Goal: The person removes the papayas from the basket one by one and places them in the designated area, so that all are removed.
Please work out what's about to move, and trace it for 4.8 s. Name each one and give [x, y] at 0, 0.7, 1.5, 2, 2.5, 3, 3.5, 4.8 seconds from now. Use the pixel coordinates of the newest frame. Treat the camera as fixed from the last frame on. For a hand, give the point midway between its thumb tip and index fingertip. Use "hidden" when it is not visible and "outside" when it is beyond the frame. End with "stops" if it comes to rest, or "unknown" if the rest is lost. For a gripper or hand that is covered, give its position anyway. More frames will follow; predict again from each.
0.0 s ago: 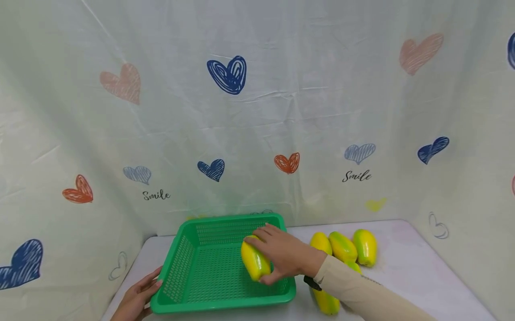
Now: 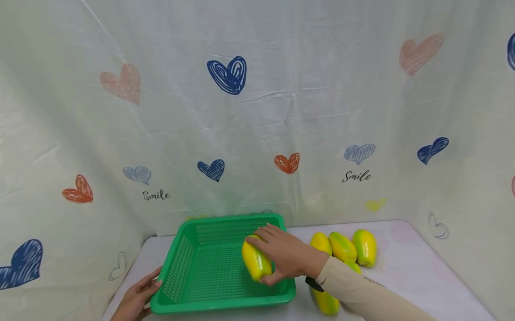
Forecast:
yellow-green papaya: [257, 259] [293, 255] [338, 262] [360, 267] [375, 273] [381, 281] [380, 285] [379, 287]
right hand: [249, 262] [288, 260] [335, 267] [359, 271] [374, 278] [379, 288] [377, 294] [376, 295]

